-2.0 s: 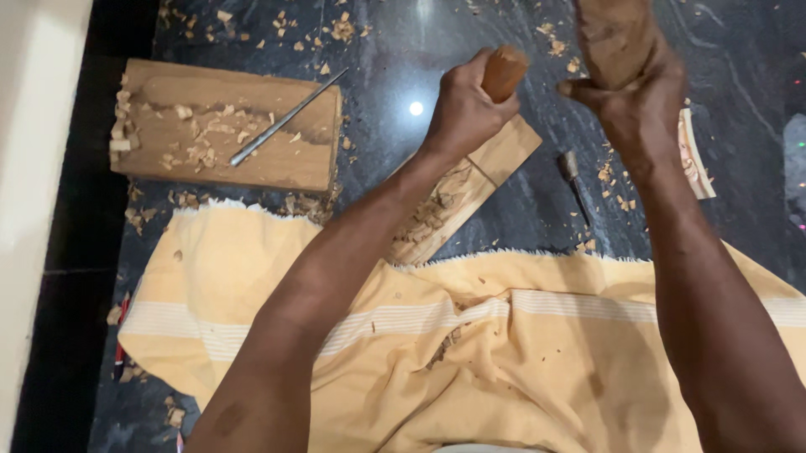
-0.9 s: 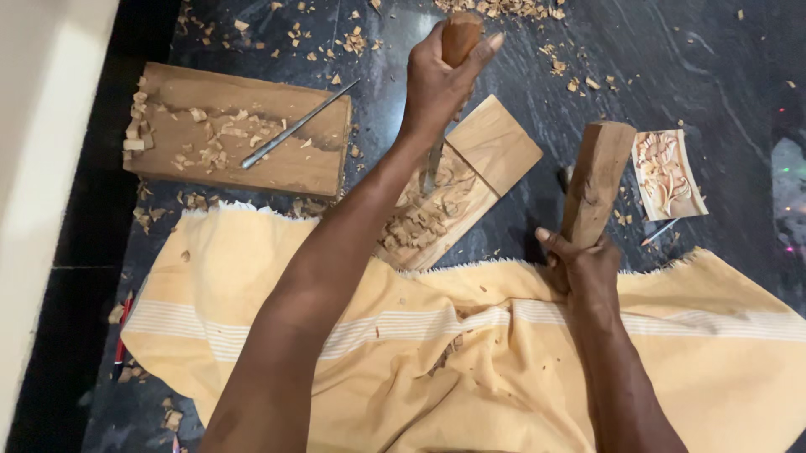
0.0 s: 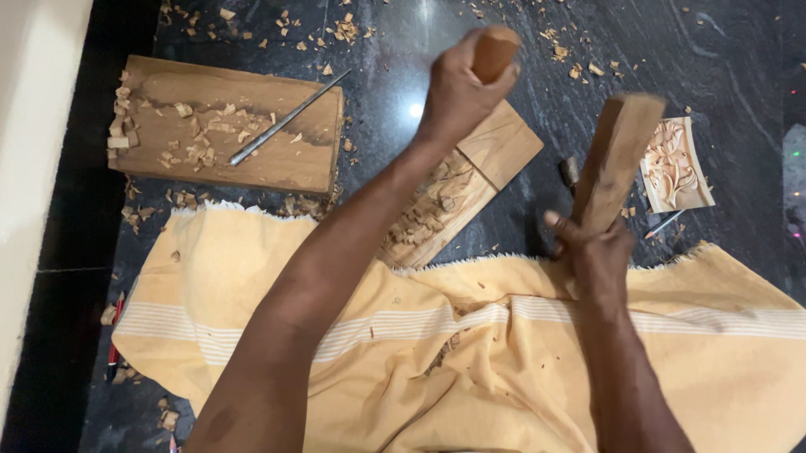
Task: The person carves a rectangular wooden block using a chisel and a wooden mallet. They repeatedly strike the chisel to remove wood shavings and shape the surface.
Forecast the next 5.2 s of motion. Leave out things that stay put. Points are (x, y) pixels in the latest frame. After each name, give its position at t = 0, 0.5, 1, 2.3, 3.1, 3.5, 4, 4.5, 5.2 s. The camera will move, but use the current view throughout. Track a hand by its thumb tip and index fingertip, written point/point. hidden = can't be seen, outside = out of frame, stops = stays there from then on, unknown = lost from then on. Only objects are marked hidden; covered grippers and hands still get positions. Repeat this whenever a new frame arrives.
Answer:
chisel with orange-brown wooden handle: (485, 76) (512, 87) (507, 86) (490, 89) (440, 61) (447, 68) (463, 69) (483, 74) (439, 60)
wooden club mallet: (612, 174) (652, 50) (613, 54) (594, 23) (729, 71) (720, 89) (719, 101) (715, 114) (700, 123)
left hand: (518, 66)/(506, 39) (528, 95)/(522, 65) (521, 94)/(516, 59) (513, 96)/(506, 59) (487, 25)/(466, 10) (496, 43)/(476, 29) (519, 49)/(501, 33) (534, 67)/(514, 48) (476, 41)/(459, 29)
right hand: (551, 215)/(573, 217) (617, 69)/(623, 40) (561, 118)/(599, 57) (572, 66)/(616, 8) (631, 121)/(690, 106) (621, 148)/(671, 134) (620, 156)/(669, 144) (615, 167)/(665, 155) (605, 180)/(648, 168)

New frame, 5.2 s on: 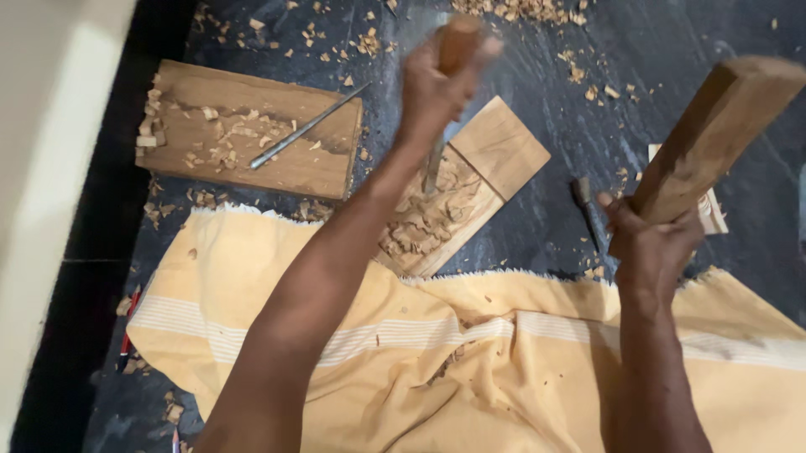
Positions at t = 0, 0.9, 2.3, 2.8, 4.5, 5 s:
chisel with orange-brown wooden handle: (452, 73) (327, 121) (330, 122) (342, 119) (360, 100) (358, 101)
wooden club mallet: (699, 148) (606, 177) hidden (316, 35) hidden (337, 27)
left hand: (489, 57)/(473, 45) (330, 82)/(326, 92) (332, 88)/(324, 91) (349, 85)/(341, 86) (374, 74)/(367, 74) (370, 75)/(360, 72)
right hand: (606, 198)/(648, 189) (547, 213)/(568, 196) unknown

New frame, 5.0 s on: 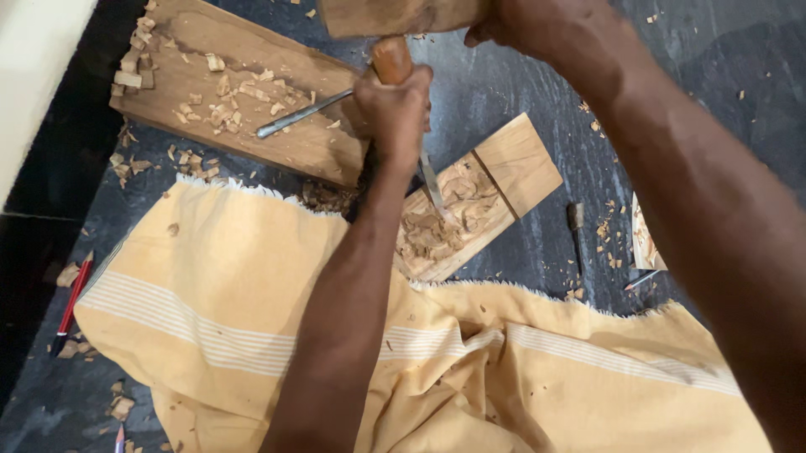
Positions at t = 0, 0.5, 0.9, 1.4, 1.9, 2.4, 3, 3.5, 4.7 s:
chisel with orange-brown wooden handle: (402, 96) (409, 94) (448, 52) (521, 101) (530, 97) (565, 131) (558, 107) (560, 113) (571, 155)
wooden club mallet: (405, 13) (534, 66) (636, 108) (622, 246) (619, 245) (670, 208) (706, 206) (706, 203) (635, 175)
left hand: (422, 72)/(413, 66) (429, 77)/(423, 80) (491, 10)/(470, 28) (582, 84)/(560, 85) (589, 84)/(568, 87) (590, 143)/(589, 117) (615, 110)/(573, 120) (615, 127)/(569, 136) (574, 178)/(571, 171)
right hand: (460, 34)/(473, 1) (454, 33)/outside (576, 172)/(600, 172) (575, 275)/(592, 276) (568, 276)/(582, 279) (599, 244)/(628, 242) (627, 234)/(659, 230) (625, 234)/(653, 232) (592, 219)/(634, 209)

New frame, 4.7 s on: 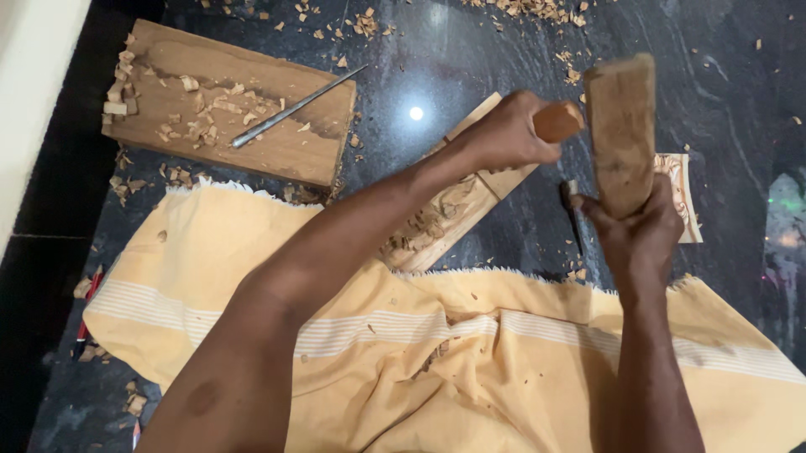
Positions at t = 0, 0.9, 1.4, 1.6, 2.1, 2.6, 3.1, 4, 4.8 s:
chisel with orange-brown wooden handle: (547, 128) (520, 90) (499, 85) (431, 50) (445, 71) (447, 73) (446, 72) (519, 81) (504, 79)
wooden club mallet: (623, 141) (660, 53) (628, 41) (615, 77) (640, 156) (643, 150) (663, 145) (690, 74) (575, 49)
left hand: (552, 152)/(549, 145) (534, 111)/(530, 98) (512, 100)/(510, 80) (486, 22)/(470, 21) (495, 34)/(480, 46) (501, 40)/(487, 43) (498, 40)/(485, 45) (545, 90)/(537, 59) (522, 90)/(517, 74)
right hand: (581, 194)/(626, 179) (589, 116)/(619, 101) (570, 113)/(614, 69) (562, 148)/(609, 110) (569, 203)/(602, 188) (568, 196)/(603, 183) (577, 193)/(617, 183) (595, 140)/(651, 121) (568, 104)/(611, 68)

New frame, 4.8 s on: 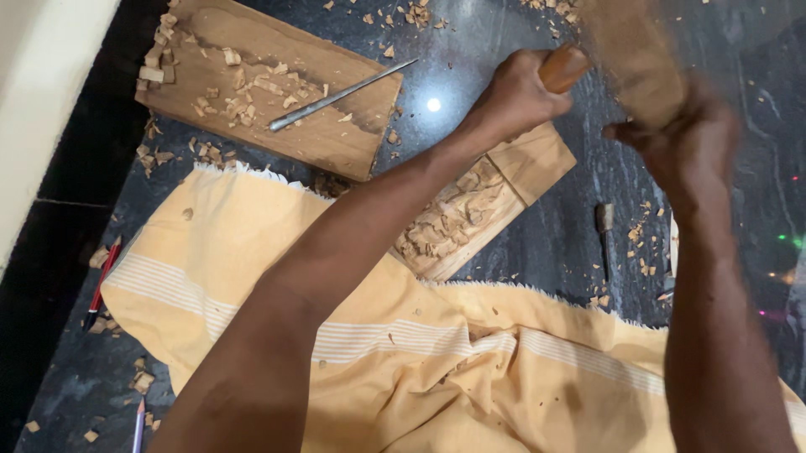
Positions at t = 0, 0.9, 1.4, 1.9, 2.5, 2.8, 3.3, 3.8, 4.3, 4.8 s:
chisel with orange-brown wooden handle: (552, 82) (480, 44) (481, 59) (498, 58) (501, 64) (474, 47) (507, 64) (533, 81) (505, 58) (513, 65)
wooden club mallet: (636, 60) (707, 87) (749, 96) (706, 16) (580, 9) (795, 18) (802, 40) (621, 40) (783, 134) (738, 198)
left hand: (570, 96)/(566, 78) (535, 19)/(514, 30) (544, 32)/(515, 44) (526, 56)/(518, 45) (530, 73)/(527, 55) (535, 21)/(511, 31) (560, 60)/(542, 50) (557, 91)/(551, 76) (569, 43)/(549, 31) (578, 47)/(559, 53)
right hand: (618, 117)/(673, 85) (622, 160)/(689, 119) (643, 171)/(706, 139) (625, 69)/(703, 1) (622, 72)/outside (690, 72)/outside (695, 100)/(790, 43) (638, 102)/(703, 35) (661, 193)/(706, 187) (641, 236)/(679, 230)

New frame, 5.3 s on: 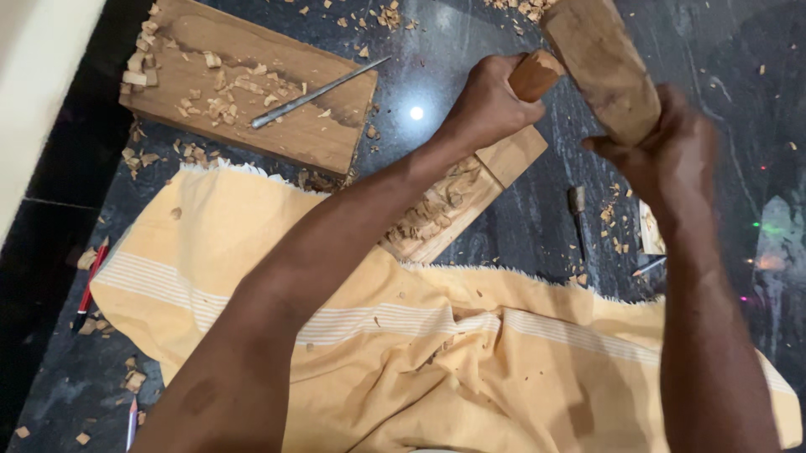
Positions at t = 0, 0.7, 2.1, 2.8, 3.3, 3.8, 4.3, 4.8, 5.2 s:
chisel with orange-brown wooden handle: (524, 88) (524, 99) (526, 105) (509, 84) (528, 98) (534, 95) (530, 97) (523, 96) (512, 94)
wooden club mallet: (607, 73) (597, 69) (655, 68) (729, 87) (699, 81) (684, 72) (614, 77) (614, 70) (604, 72)
left hand: (540, 104)/(542, 81) (538, 114)/(537, 99) (541, 124)/(546, 96) (543, 96)/(536, 61) (546, 113)/(553, 85) (547, 113)/(551, 90) (544, 114)/(550, 87) (542, 111)/(546, 82) (535, 107)/(541, 78)
right hand: (597, 134)/(660, 84) (604, 131)/(646, 83) (625, 127)/(663, 95) (643, 157)/(711, 121) (627, 147)/(686, 111) (615, 134)/(666, 94) (607, 137)/(658, 89) (612, 115)/(644, 83) (601, 122)/(652, 85)

